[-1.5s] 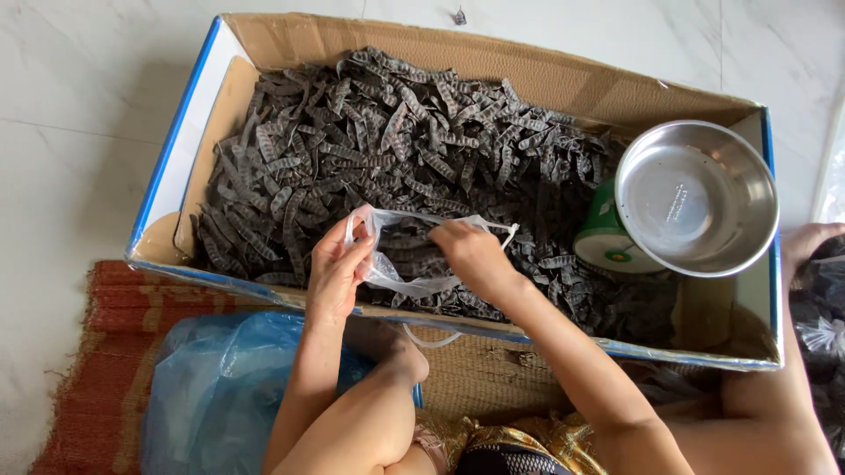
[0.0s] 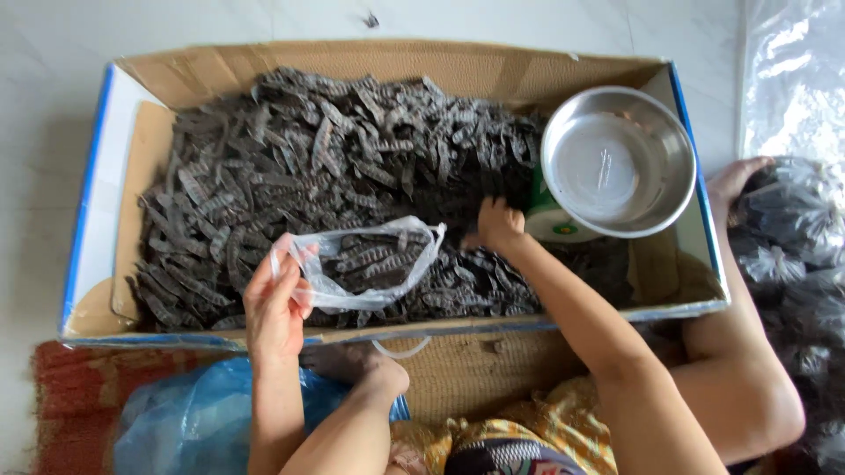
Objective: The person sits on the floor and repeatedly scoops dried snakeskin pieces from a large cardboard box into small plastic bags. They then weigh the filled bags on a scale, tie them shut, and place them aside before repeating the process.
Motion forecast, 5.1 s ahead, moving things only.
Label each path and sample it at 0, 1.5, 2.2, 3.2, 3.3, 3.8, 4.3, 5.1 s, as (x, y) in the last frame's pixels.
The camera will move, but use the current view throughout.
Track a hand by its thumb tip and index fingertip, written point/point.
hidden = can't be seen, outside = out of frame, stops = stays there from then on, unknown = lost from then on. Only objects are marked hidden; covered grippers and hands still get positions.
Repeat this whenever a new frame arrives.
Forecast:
small clear plastic bag of dried pieces: (363, 268) (364, 279) (371, 274) (371, 273) (371, 272) (371, 250) (358, 262) (360, 263)
left hand: (292, 267)/(288, 241) (305, 269)/(301, 243) (303, 266)/(298, 238) (300, 268)/(295, 240) (302, 268)/(296, 240) (298, 247)/(293, 219) (301, 252)/(294, 226) (293, 266)/(285, 240)
right hand: (467, 244)/(493, 197) (368, 265)/(358, 255) (461, 274)/(461, 234) (436, 266)/(443, 246) (443, 262)/(449, 244) (487, 185)/(505, 178) (335, 256)/(316, 229) (455, 236)/(458, 185)

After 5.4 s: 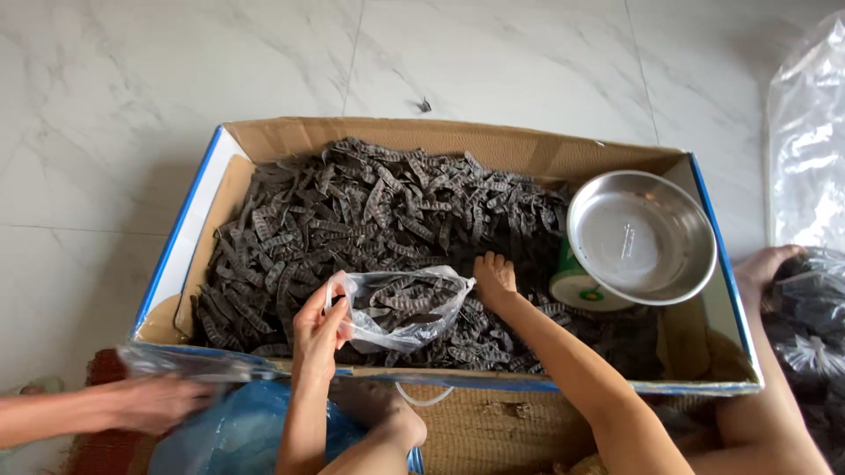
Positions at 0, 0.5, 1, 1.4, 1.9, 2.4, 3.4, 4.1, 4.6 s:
small clear plastic bag of dried pieces: (400, 307) (396, 302) (398, 296) (382, 301) (397, 301) (623, 275) (640, 227) (670, 216) (671, 218)
left hand: (344, 303)/(340, 279) (341, 297)/(337, 275) (341, 294)/(333, 269) (332, 301)/(326, 277) (333, 293)/(339, 293) (555, 201)/(546, 217) (618, 170)/(611, 176) (641, 172)/(630, 175) (638, 172)/(631, 176)
right hand: (477, 285)/(482, 261) (486, 293)/(485, 269) (513, 254)/(512, 243) (369, 323)/(356, 299) (464, 279)/(460, 283) (799, 232)/(779, 230) (698, 273)/(705, 269) (479, 333)/(480, 282) (493, 301)/(490, 295)

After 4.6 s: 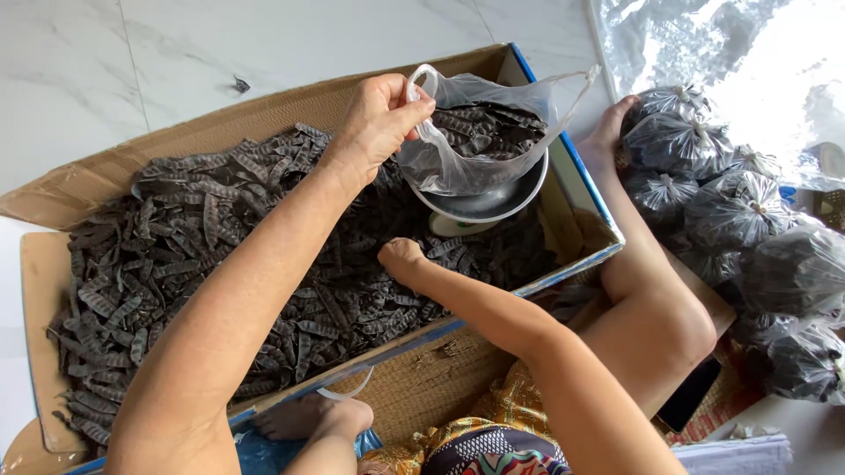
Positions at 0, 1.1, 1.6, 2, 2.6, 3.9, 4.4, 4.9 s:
small clear plastic bag of dried pieces: (482, 137) (481, 136) (466, 141) (474, 133) (329, 281) (320, 346) stops
left hand: (433, 102)/(430, 107) (428, 98)/(423, 106) (423, 99)/(416, 109) (423, 96)/(418, 101) (285, 243)/(281, 243) (303, 297)/(316, 304) (294, 337)/(293, 337) (293, 323)/(278, 331)
right hand: (399, 263)/(394, 258) (441, 248)/(429, 233) (472, 113)/(467, 72) (552, 87)/(571, 85) (378, 210)/(372, 207) (304, 313)/(300, 306) (299, 314)/(283, 306) (305, 311)/(296, 304)

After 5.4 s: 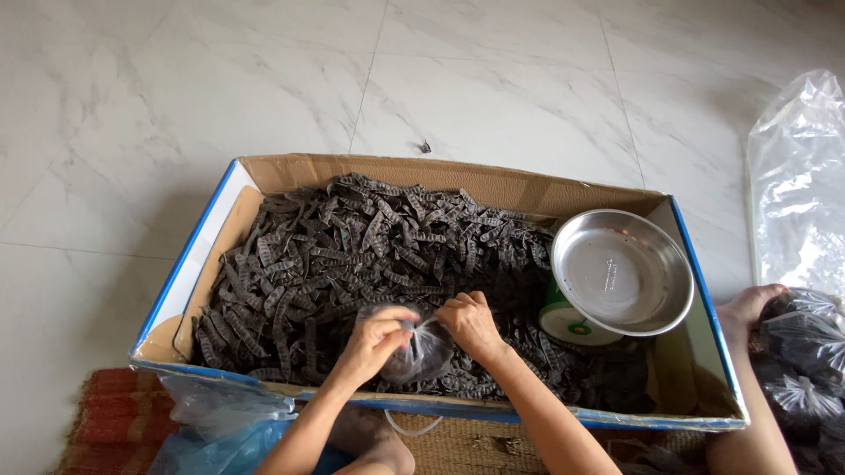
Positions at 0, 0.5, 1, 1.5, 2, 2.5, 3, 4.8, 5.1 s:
small clear plastic bag of dried pieces: (415, 351) (406, 352) (403, 353) (410, 352) (409, 347) (423, 329) (422, 332) outside outside
left hand: (408, 333)/(408, 342) (415, 340)/(411, 332) (409, 331)/(405, 330) (407, 327)/(410, 319) (412, 333)/(410, 331) (417, 316)/(419, 312) (421, 328)/(418, 322) unknown
right hand: (440, 318)/(440, 314) (419, 333)/(411, 328) (410, 341)/(414, 328) (415, 326)/(417, 321) (416, 329)/(415, 328) (426, 326)/(423, 327) (428, 323)/(425, 331) outside outside

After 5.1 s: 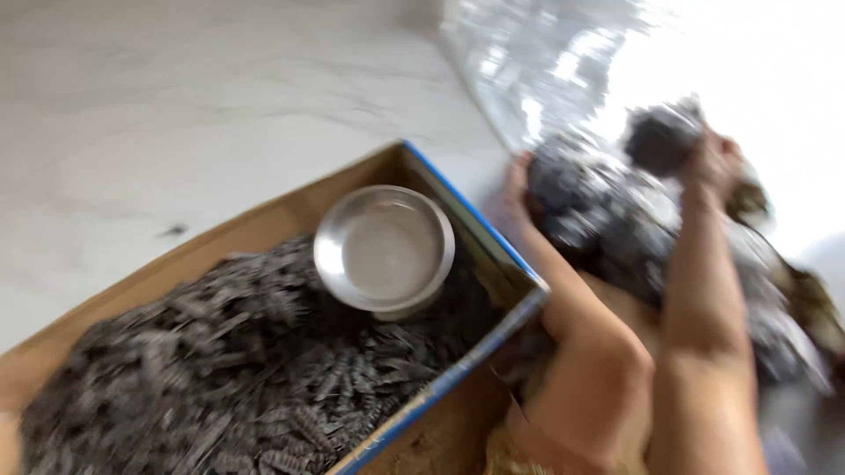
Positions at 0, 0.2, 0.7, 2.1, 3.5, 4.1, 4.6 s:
small clear plastic bag of dried pieces: (663, 139) (731, 207) hidden hidden hidden hidden hidden
small clear plastic bag: hidden hidden hidden hidden (262, 411) (263, 456) (276, 443)
left hand: (106, 443)/(84, 445) outside outside outside (229, 474)/(246, 442) (205, 470)/(220, 449) outside
right hand: (700, 112)/(697, 123) (637, 118)/(638, 129) (526, 158)/(542, 170) outside (277, 468)/(239, 449) (307, 442)/(293, 454) (282, 365)/(289, 323)

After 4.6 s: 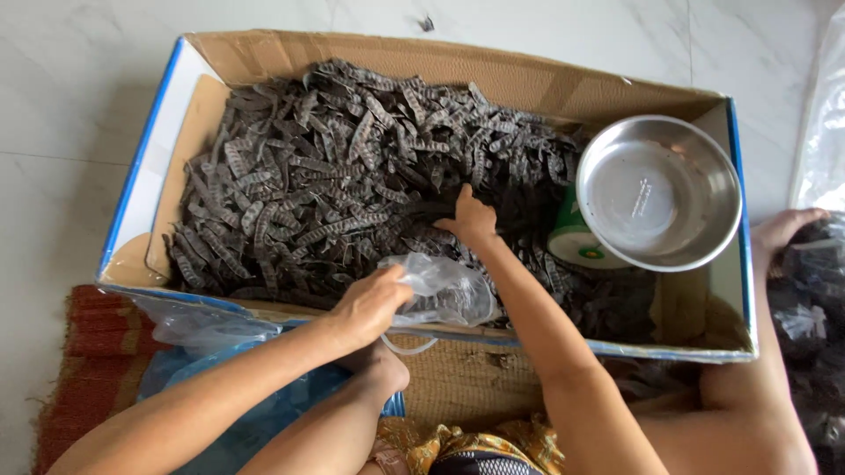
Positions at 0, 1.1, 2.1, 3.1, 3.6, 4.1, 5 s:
small clear plastic bag: (444, 290) (429, 288) (419, 283) (444, 308) (463, 282) (452, 286) (450, 297)
handful of dark dried pieces: (429, 211) (419, 209) (421, 272) hidden hidden hidden hidden
left hand: (391, 300)/(399, 304) (373, 282)/(392, 254) (377, 290)/(390, 232) (383, 310)/(403, 253) (383, 300)/(410, 242) stops
right hand: (439, 226)/(465, 197) (440, 216)/(452, 207) (456, 277)/(454, 264) (480, 328)/(477, 329) (485, 203)/(485, 194) (442, 187)/(458, 173) (463, 216)/(473, 198)

